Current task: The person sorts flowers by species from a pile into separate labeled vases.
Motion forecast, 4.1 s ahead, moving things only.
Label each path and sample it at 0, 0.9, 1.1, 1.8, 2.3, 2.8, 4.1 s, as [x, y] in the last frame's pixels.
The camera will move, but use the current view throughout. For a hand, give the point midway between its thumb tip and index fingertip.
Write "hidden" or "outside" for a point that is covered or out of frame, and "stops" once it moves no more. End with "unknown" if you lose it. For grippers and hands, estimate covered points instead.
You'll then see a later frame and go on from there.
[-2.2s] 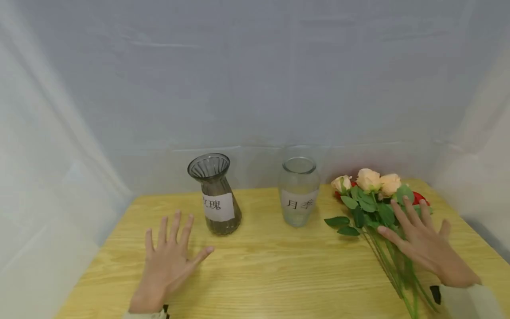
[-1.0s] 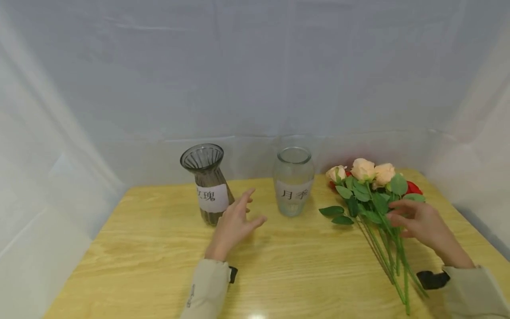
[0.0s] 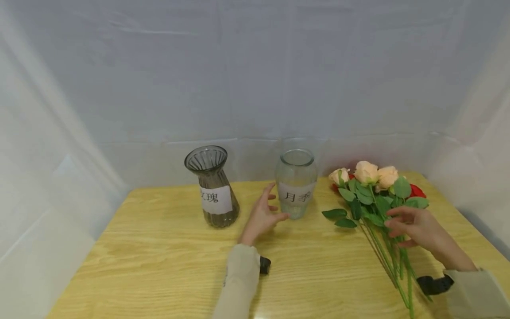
small peach rose with leafy stem: [354, 210] [354, 210] [354, 210] [353, 211] [345, 217] [348, 209] [375, 185]
right hand: [375, 215] [368, 220] [366, 220] [358, 228] [353, 235] [352, 230] [358, 207]

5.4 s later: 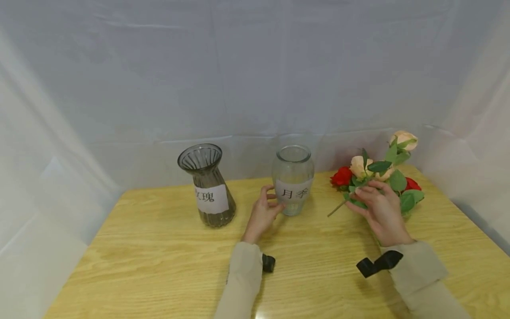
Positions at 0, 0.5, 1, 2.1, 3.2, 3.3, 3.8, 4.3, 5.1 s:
small peach rose with leafy stem: [377, 169] [377, 161] [377, 149] [379, 140] [366, 125] [366, 125] [349, 124] [330, 115] [306, 147]
right hand: [352, 183] [350, 173] [347, 162] [340, 148] [322, 143] [322, 143] [310, 146] [300, 149] [307, 155]

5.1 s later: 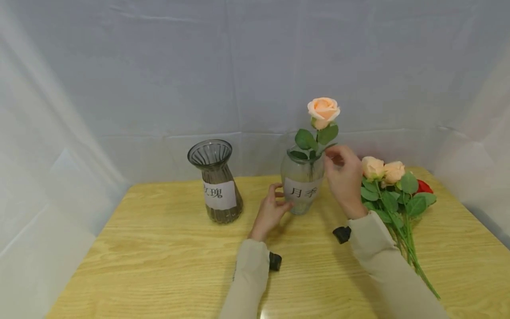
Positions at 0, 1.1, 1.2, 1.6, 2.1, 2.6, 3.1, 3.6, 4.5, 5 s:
small peach rose with leafy stem: [316, 146] [304, 152] stops
right hand: [317, 154] [325, 160] [329, 162] [343, 170] [358, 178] [365, 185] [373, 193] [377, 199] [383, 209] [383, 219]

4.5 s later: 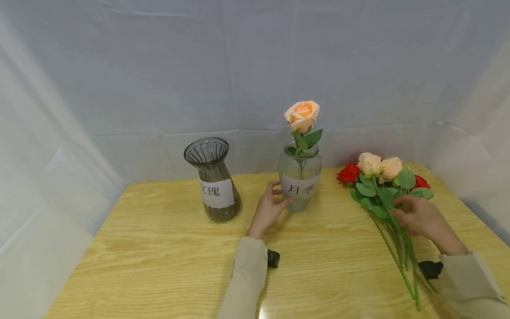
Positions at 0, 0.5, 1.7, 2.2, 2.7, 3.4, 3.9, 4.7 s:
large peach rose with leafy stem: [382, 200] [382, 200] [385, 199] [394, 194] [396, 193] [398, 189] [401, 186] [420, 179]
right hand: [380, 206] [381, 215] [382, 217] [384, 212] [382, 211] [390, 207] [392, 203] [399, 191]

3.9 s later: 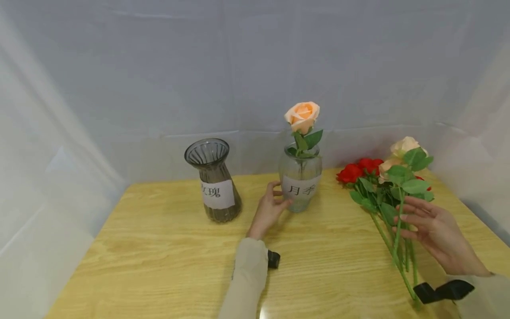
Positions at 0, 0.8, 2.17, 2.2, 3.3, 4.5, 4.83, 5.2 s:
large peach rose with leafy stem: [402, 187] [420, 179] [415, 170] [415, 171] [403, 146] [401, 133] [396, 131] [389, 130]
right hand: [393, 203] [399, 192] [390, 175] [389, 174] [373, 153] [364, 137] [358, 138] [350, 138]

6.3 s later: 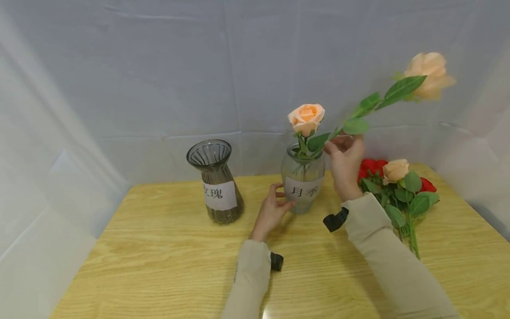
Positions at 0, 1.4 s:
large peach rose with leafy stem: [359, 114] [323, 124]
right hand: [323, 133] [307, 141]

